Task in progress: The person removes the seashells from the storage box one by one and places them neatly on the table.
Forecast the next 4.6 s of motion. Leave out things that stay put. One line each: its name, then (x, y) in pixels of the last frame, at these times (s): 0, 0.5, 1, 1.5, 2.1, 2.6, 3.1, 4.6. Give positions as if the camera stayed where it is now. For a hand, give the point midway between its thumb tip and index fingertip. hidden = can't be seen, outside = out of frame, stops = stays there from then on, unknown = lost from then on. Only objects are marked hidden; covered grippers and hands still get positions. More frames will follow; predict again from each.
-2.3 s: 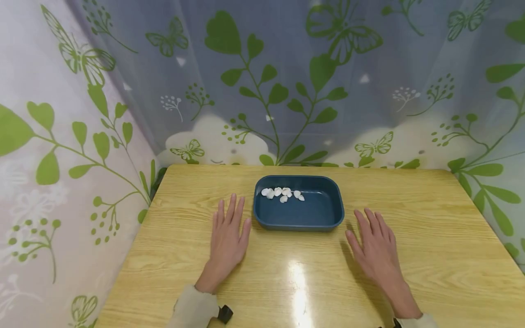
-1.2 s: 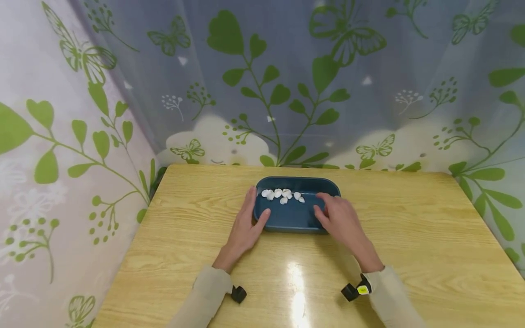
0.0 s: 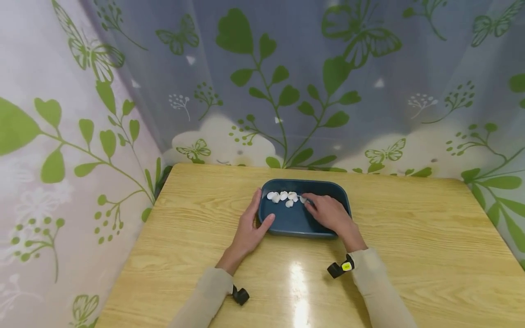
white seashell: (303, 200) (302, 203) (303, 210) (303, 212) stops
right hand: (301, 198) (301, 201) (302, 208) stops

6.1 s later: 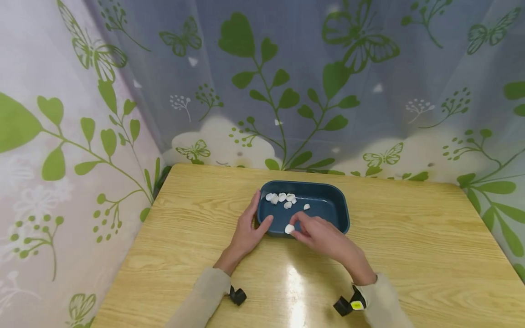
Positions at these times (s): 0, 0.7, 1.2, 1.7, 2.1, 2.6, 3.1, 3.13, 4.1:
white seashell: (290, 229) (279, 250) (272, 258) stops
right hand: (289, 227) (280, 247) (273, 252) stops

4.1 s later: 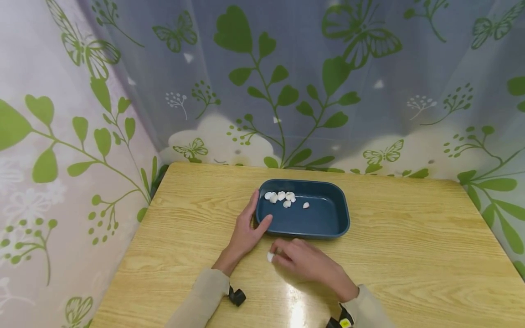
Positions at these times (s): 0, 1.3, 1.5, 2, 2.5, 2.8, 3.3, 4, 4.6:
right hand: (272, 251) (292, 211) (291, 205) (286, 205) (287, 208) (287, 207) (287, 209) stops

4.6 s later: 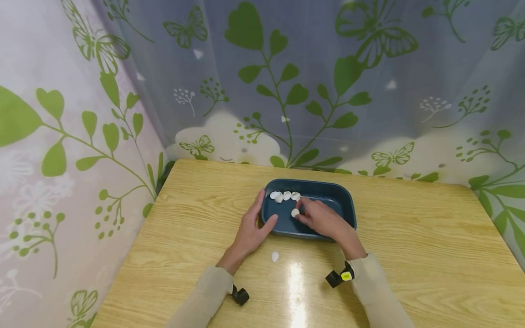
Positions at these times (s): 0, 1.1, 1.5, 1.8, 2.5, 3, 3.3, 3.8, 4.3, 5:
white seashell: (295, 212) (298, 219) (299, 224) (299, 227) (295, 245) (289, 256) stops
right hand: (294, 211) (297, 219) (298, 223) (298, 226) (295, 243) (288, 252) stops

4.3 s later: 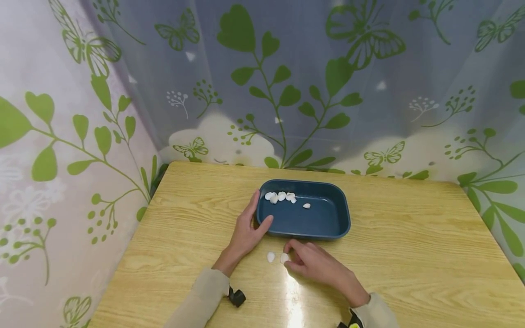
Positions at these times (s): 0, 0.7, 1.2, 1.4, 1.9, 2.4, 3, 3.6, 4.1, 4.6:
white seashell: (274, 200) (274, 200) (274, 200) (274, 200) (274, 200) (274, 200) (274, 200) (273, 206) (274, 211) (276, 215)
right hand: (284, 254) (284, 254) (281, 250) (282, 246) (291, 226) (285, 211) (283, 202) (274, 205) (273, 209) (276, 211)

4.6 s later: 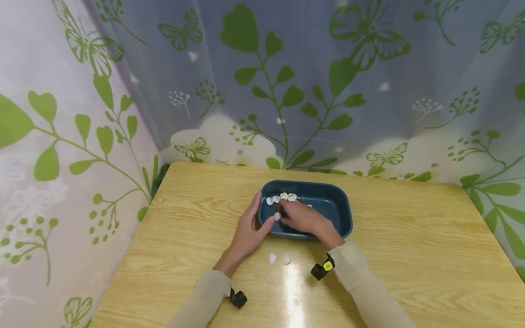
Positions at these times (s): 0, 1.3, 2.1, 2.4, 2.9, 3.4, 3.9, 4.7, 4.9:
white seashell: (277, 216) (280, 218) (290, 218) (292, 229) (295, 243) (298, 258) stops
right hand: (278, 212) (280, 216) (289, 217) (291, 226) (294, 240) (297, 254) stops

